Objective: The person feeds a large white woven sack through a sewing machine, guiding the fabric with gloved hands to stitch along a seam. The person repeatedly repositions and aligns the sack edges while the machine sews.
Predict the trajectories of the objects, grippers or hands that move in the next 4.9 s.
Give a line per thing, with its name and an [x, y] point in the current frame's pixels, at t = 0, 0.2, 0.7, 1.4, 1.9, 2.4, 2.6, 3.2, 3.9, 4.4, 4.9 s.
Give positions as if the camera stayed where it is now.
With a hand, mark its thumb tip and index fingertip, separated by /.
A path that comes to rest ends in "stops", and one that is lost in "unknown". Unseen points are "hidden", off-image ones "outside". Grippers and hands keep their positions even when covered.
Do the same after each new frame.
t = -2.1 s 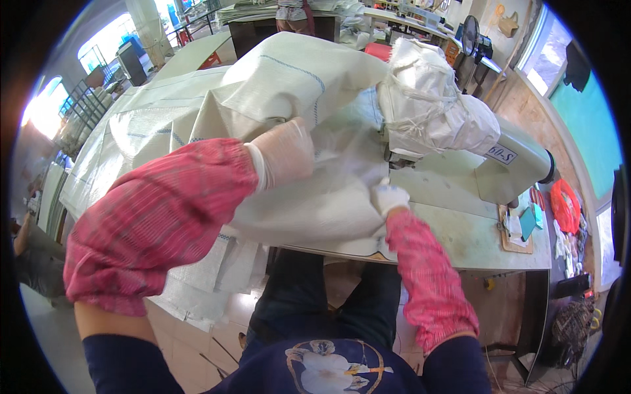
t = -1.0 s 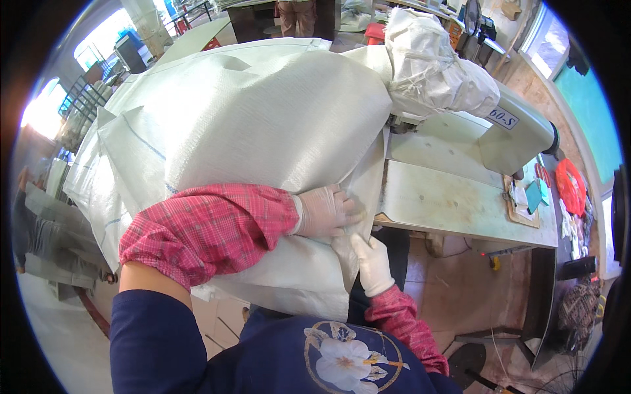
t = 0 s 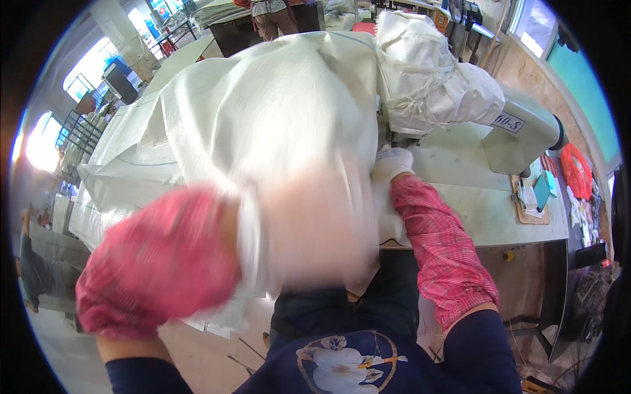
white woven sack with blue stripes: [271, 128] [275, 166] [275, 181] [266, 187] [269, 183] [274, 136] [261, 111] [306, 149] [271, 163] [271, 167] [277, 146]
left hand: [341, 220]/[339, 205] [379, 380]/[377, 367] [346, 251]/[368, 229] [366, 259]/[381, 242] [354, 263]/[379, 258] [329, 185]/[338, 176] [286, 148]/[289, 143] [373, 337]/[376, 323] [365, 237]/[367, 208] [372, 248]/[375, 234] [372, 279]/[386, 254]
right hand: [372, 169]/[380, 153] [335, 246]/[330, 225] [371, 306]/[366, 300] [388, 269]/[385, 255] [388, 274]/[395, 251] [384, 241]/[398, 217] [382, 175]/[392, 168] [368, 276]/[360, 253] [371, 287]/[370, 267] [389, 253]/[391, 226] [381, 264]/[377, 240]

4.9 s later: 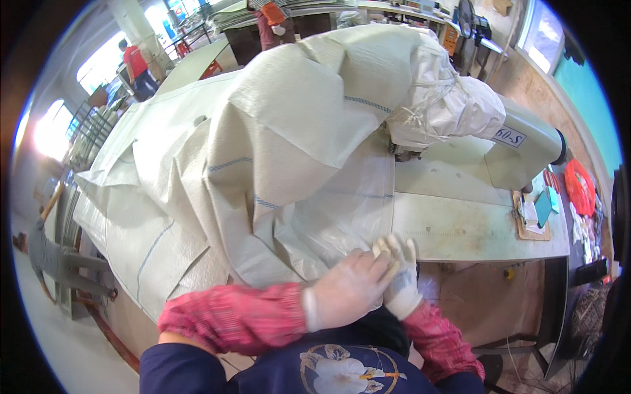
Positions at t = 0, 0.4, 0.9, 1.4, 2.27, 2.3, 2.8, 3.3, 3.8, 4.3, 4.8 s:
white woven sack with blue stripes: [281, 153] [286, 132] [256, 96] [92, 379] hidden hidden hidden hidden hidden hidden hidden
white woven sack with blue stripes: [138, 241] [138, 241] [138, 241] [138, 241] [205, 155] [207, 152] [221, 134] [229, 129] [214, 140] [221, 131] [239, 128]
left hand: [365, 288]/[381, 264] [285, 216]/[288, 203] [205, 159]/[202, 156] [122, 325]/[125, 335] [268, 188]/[281, 195] [281, 194]/[294, 199] [300, 178]/[321, 156] [346, 131]/[347, 120] [351, 121]/[347, 109] [355, 129]/[350, 128] [367, 144]/[371, 144]
right hand: [377, 275]/[374, 250] [386, 225]/[385, 208] [399, 193]/[399, 181] [415, 211]/[414, 200] [391, 216]/[392, 196] [376, 217]/[373, 197] [333, 234]/[338, 220] [292, 251]/[286, 242] [353, 156]/[355, 168] [327, 244]/[344, 211] [356, 270]/[370, 238]

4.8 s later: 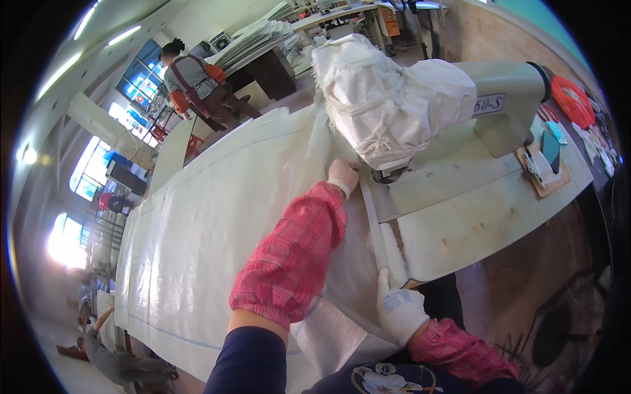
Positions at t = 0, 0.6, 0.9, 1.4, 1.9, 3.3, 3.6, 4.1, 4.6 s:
white woven sack with blue stripes: [222, 227] [236, 219] [252, 214] [241, 277] [269, 248] [268, 240] [251, 202] [266, 224] [272, 255]
left hand: [356, 173]/[359, 171] [353, 160]/[346, 165] [293, 222]/[293, 216] outside [249, 328]/[238, 312] [345, 266]/[346, 239] [287, 236]/[274, 230] [454, 356]/[467, 332] [389, 309]/[399, 283]
right hand: [388, 305]/[391, 270] [391, 225]/[391, 204] [374, 195]/[381, 199] [329, 388]/[325, 380] [358, 365]/[334, 350] [419, 318]/[419, 283] [384, 226]/[386, 212] [378, 339]/[369, 328] [421, 307]/[420, 296]

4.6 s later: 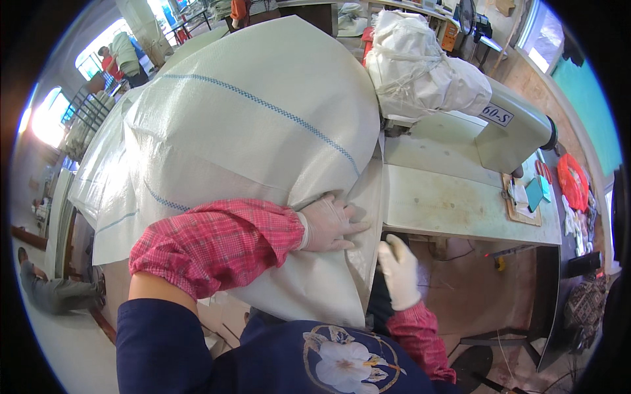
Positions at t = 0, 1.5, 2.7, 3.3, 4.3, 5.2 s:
white woven sack with blue stripes: [261, 148] [270, 127] [258, 158] [274, 111] [285, 99] [264, 139]
left hand: [345, 243]/[363, 224] [347, 217]/[371, 195] [348, 247]/[362, 238] [294, 142]/[295, 140] [390, 247]/[393, 227] [358, 226]/[368, 213]
right hand: [378, 250]/[378, 242] [321, 296]/[300, 284] [372, 264]/[381, 242] [376, 198]/[386, 179] [370, 276]/[362, 257] [380, 255]/[386, 254]

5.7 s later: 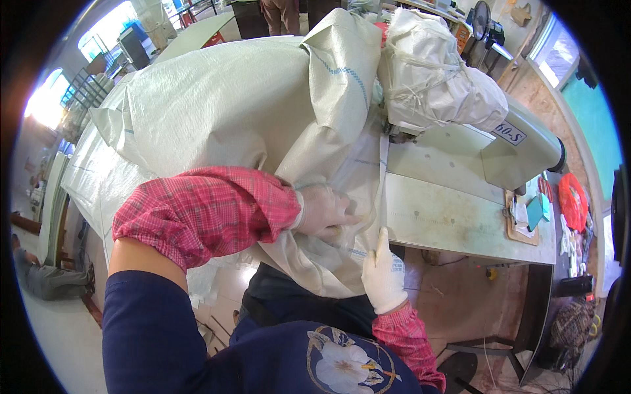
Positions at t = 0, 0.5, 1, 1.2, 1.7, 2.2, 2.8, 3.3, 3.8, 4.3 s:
white woven sack with blue stripes: [261, 133] [270, 133] [281, 95] [264, 83] [274, 124] [270, 133] [267, 128] [260, 140] [254, 153] [269, 136]
left hand: [333, 232]/[353, 219] [334, 246]/[360, 235] [316, 165]/[331, 158] [276, 135]/[278, 128] [307, 337]/[303, 327] [284, 199]/[302, 169] [335, 215]/[353, 189] [331, 217]/[345, 200] [339, 228]/[357, 205] [360, 252]/[365, 244]
right hand: [369, 257]/[386, 229] [369, 260]/[385, 226] [364, 239]/[377, 206] [377, 171]/[386, 150] [352, 241]/[349, 212] [341, 277]/[345, 250] [356, 221]/[361, 218] [376, 187]/[376, 176] [359, 247]/[360, 243] [372, 237]/[373, 216]

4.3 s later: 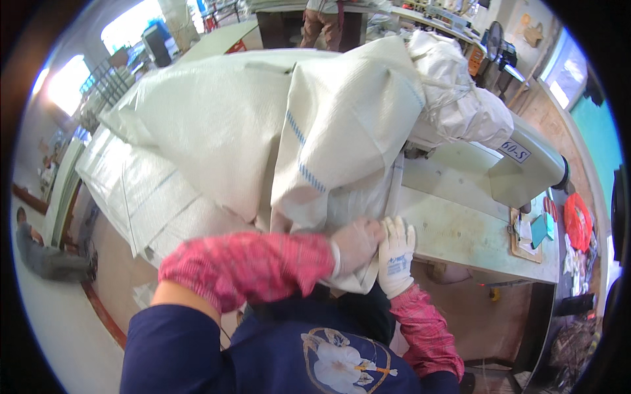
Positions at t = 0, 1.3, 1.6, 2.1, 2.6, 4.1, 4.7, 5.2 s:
white woven sack with blue stripes: [291, 143] [311, 105] [301, 106] [267, 68] [56, 291] hidden hidden hidden
white woven sack with blue stripes: [148, 197] [148, 197] [148, 197] [148, 197] [148, 197] [243, 76] [260, 83] [241, 99]
left hand: [370, 259]/[375, 251] [308, 168]/[309, 157] [305, 201]/[306, 185] [252, 108]/[257, 99] [139, 262]/[138, 264] [352, 147]/[361, 142] [376, 119]/[373, 106] [379, 119]/[375, 106]
right hand: [382, 246]/[384, 225] [379, 208]/[384, 178] [383, 213]/[384, 194] [402, 197]/[402, 182] [426, 224]/[427, 208] [309, 215]/[320, 184] [299, 230]/[294, 208] [363, 136]/[373, 145]

